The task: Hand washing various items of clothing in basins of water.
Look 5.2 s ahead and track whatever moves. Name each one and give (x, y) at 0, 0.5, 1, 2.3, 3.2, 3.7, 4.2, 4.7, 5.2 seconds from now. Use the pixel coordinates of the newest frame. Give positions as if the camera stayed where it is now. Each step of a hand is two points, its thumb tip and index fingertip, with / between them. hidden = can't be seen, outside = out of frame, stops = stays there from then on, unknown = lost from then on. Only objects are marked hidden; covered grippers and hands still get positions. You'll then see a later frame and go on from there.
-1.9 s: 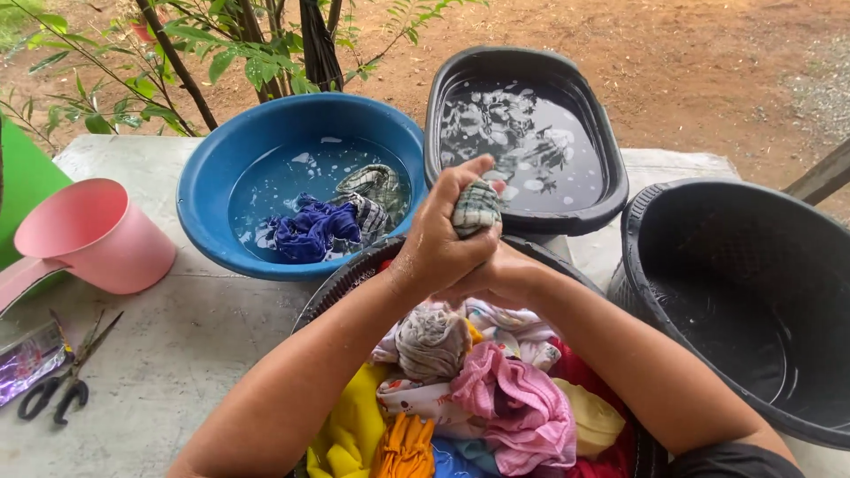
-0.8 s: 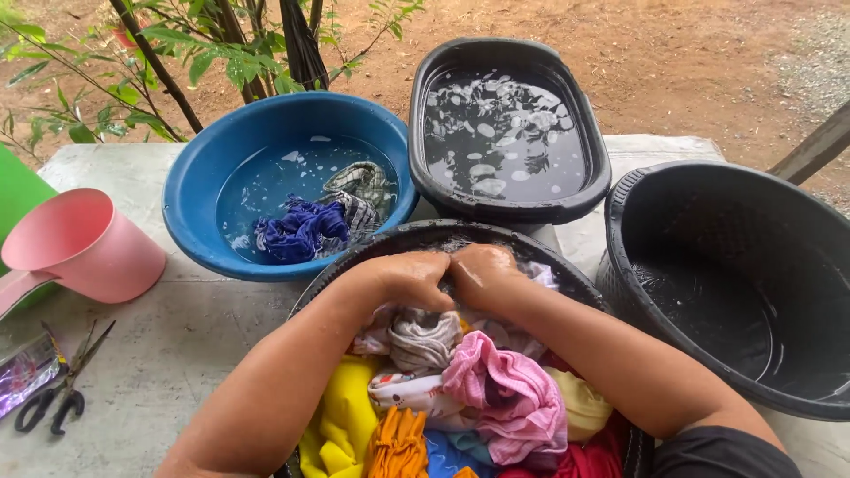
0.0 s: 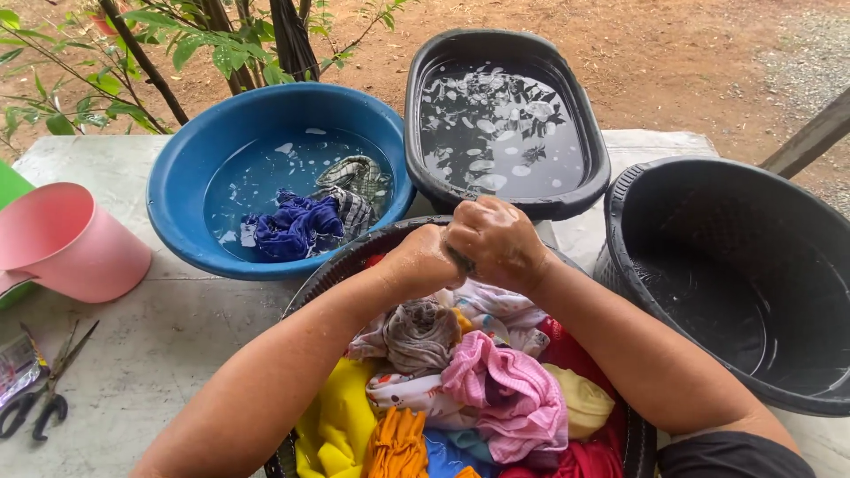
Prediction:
green and white plaid cloth: (460, 259) (459, 264) (433, 211) (402, 222) (468, 261) (399, 221) (481, 240) (432, 266) (486, 255)
left hand: (459, 276)/(458, 266) (439, 280)/(438, 254) (435, 185)/(438, 166) (295, 125)/(280, 119) (462, 250)/(469, 236) (356, 138)/(328, 140) (469, 231)/(481, 169) (427, 227)/(439, 206) (466, 278)/(473, 266)
right hand: (455, 256)/(457, 242) (456, 287)/(456, 242) (485, 266)/(476, 236) (502, 186)/(503, 176) (477, 284)/(469, 235) (460, 261)/(457, 243) (485, 237)/(492, 203) (497, 249)/(490, 246) (486, 269)/(473, 223)

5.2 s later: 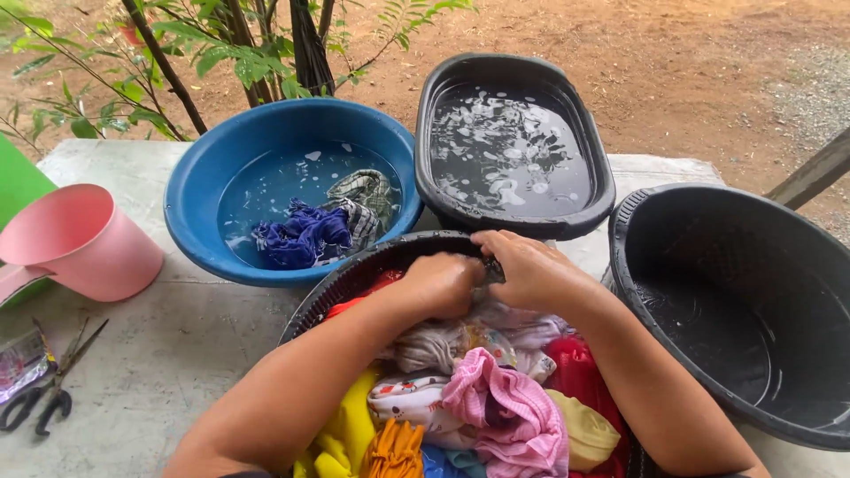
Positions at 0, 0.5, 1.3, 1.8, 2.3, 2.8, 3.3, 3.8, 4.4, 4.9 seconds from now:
green and white plaid cloth: (489, 272) (477, 263) (471, 232) (481, 290) (479, 227) (481, 283) (471, 237) (485, 283) (468, 270) (491, 272)
left hand: (469, 294)/(476, 283) (463, 238)/(482, 218) (465, 231)/(484, 198) (461, 305)/(471, 277) (463, 238)/(499, 192) (460, 304)/(468, 287) (460, 225)/(484, 187) (472, 289)/(472, 282) (460, 249)/(482, 226) (474, 278)/(489, 268)
right hand: (489, 286)/(478, 241) (489, 307)/(481, 276) (462, 296)/(458, 263) (483, 320)/(475, 248) (459, 282)/(462, 228) (499, 300)/(481, 253) (475, 290)/(467, 265) (487, 268)/(481, 250) (491, 271)/(488, 259) (475, 294)/(473, 200)

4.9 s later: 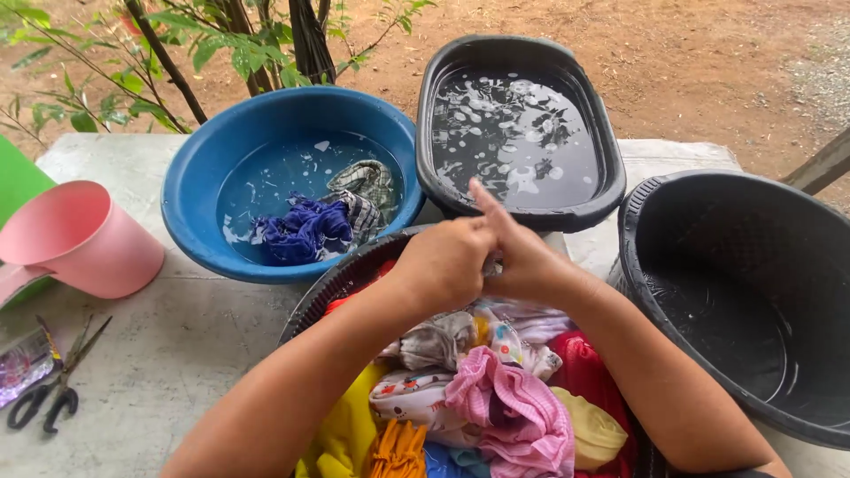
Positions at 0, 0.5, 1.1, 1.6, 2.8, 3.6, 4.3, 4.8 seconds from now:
green and white plaid cloth: (491, 263) (489, 274) (487, 233) (486, 270) (500, 217) (499, 203) (387, 205) (319, 207)
bright red-orange garment: (359, 288) (359, 288) (359, 288) (359, 288) (359, 288) (359, 288) (359, 288) (442, 280)
pale lilac-white garment: (531, 320) (531, 320) (531, 320) (531, 320) (531, 320) (531, 320) (528, 299) (493, 302)
left hand: (474, 270)/(489, 259) (476, 259)/(497, 237) (472, 236)/(503, 213) (457, 279)/(478, 267) (521, 284)/(521, 219) (500, 236)/(487, 211) (369, 200)/(334, 159) (464, 318)/(476, 260)
right hand: (474, 285)/(472, 188) (489, 309)/(480, 281) (460, 262)/(457, 209) (498, 290)/(485, 244) (503, 231)/(500, 186) (494, 215)/(504, 176) (449, 298)/(446, 287) (462, 271)/(461, 264)

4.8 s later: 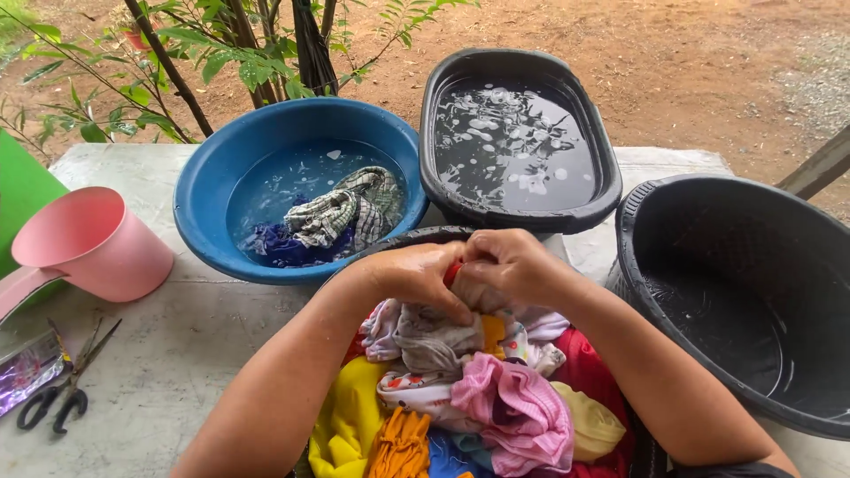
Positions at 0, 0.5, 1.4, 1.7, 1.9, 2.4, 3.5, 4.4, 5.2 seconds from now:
bright red-orange garment: (452, 274) (445, 275) (414, 275) (379, 257) (379, 257) (379, 257) (352, 301) (431, 246) (479, 298)
pale lilac-white garment: (498, 300) (486, 291) (502, 291) (511, 290) (500, 290) (479, 278) (478, 273) (571, 321) (571, 321)
left hand: (469, 317)/(479, 262) (439, 313)/(438, 277) (427, 218)/(418, 226) (491, 312)/(473, 286) (459, 309)/(423, 303) (443, 295)/(435, 281) (405, 295)/(395, 278) (415, 198)/(409, 180) (429, 302)/(428, 286)
right hand: (467, 273)/(465, 266) (489, 316)/(478, 281) (518, 313)/(504, 287) (502, 271)/(494, 259) (497, 284)/(490, 257) (490, 287)/(488, 274) (454, 331)/(443, 296) (446, 283)/(440, 218) (497, 301)/(485, 266)

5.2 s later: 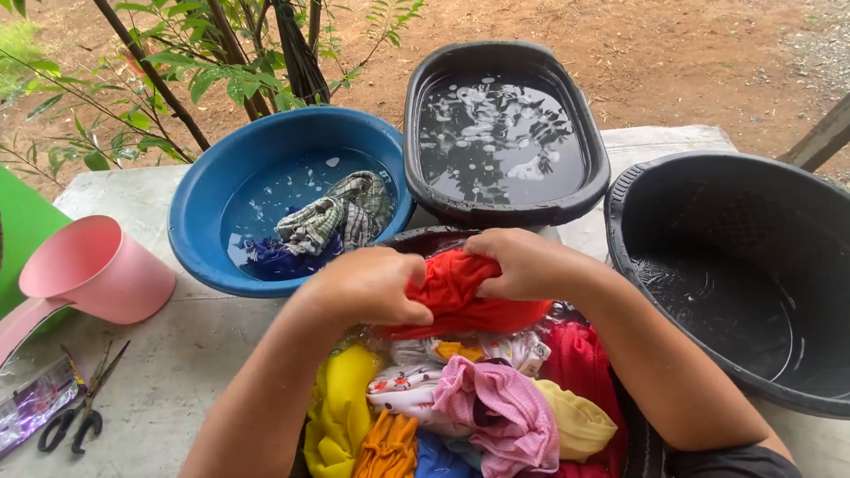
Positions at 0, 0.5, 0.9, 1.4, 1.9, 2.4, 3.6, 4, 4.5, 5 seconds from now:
bright red-orange garment: (462, 295) (463, 289) (422, 237) (444, 288) (440, 277) (410, 268) (460, 242) (483, 238) (436, 224) (336, 181)
left hand: (413, 302)/(412, 286) (442, 317)/(434, 271) (393, 213)/(381, 184) (414, 271)/(450, 192) (413, 268)/(422, 220) (352, 196)/(348, 165) (392, 252)/(385, 200) (428, 281)/(424, 218) (363, 168)/(354, 114) (260, 136)/(254, 118)
right hand: (482, 296)/(468, 261) (465, 286)/(453, 258) (462, 282)/(448, 217) (460, 236)/(452, 221) (478, 224)/(470, 210) (450, 257)/(441, 249) (584, 123)/(575, 121) (591, 119)/(585, 123) (556, 132)/(554, 122) (402, 348)/(379, 306)

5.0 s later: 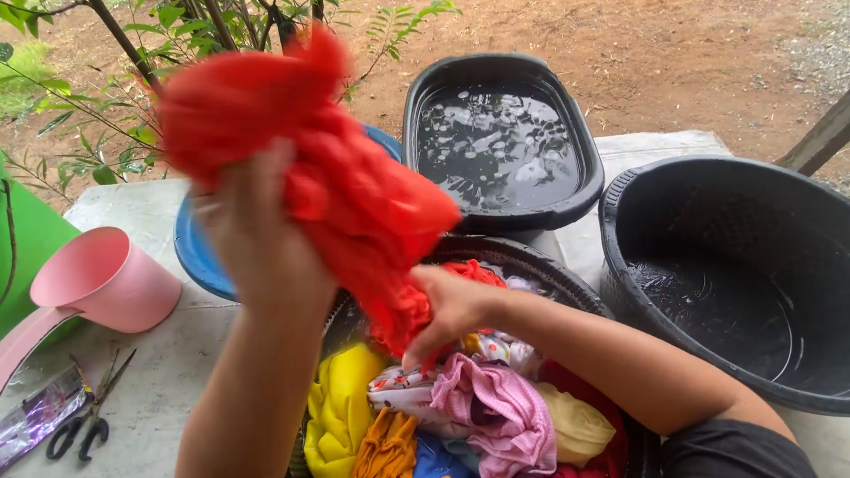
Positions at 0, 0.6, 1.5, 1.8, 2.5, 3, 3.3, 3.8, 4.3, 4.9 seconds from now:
bright red-orange garment: (345, 193) (439, 279) (451, 245) (443, 309) (466, 261) (422, 200) (436, 277) (460, 305) (420, 240) (456, 302)
left hand: (276, 151)/(270, 134) (421, 325)/(415, 243) (405, 262)/(408, 206) (426, 309)/(430, 290) (465, 259)/(468, 189) (360, 94)/(347, 54) (420, 231)/(426, 192) (447, 293)/(453, 282) (380, 205)/(371, 150) (459, 280)/(459, 268)
right hand: (409, 355)/(386, 313) (462, 254)/(454, 230) (491, 201)/(482, 163) (474, 300)/(458, 278) (475, 220)/(495, 188) (459, 264)/(461, 216) (496, 282)/(482, 252) (498, 298)/(496, 283) (469, 288)/(459, 272) (485, 303)/(474, 256)

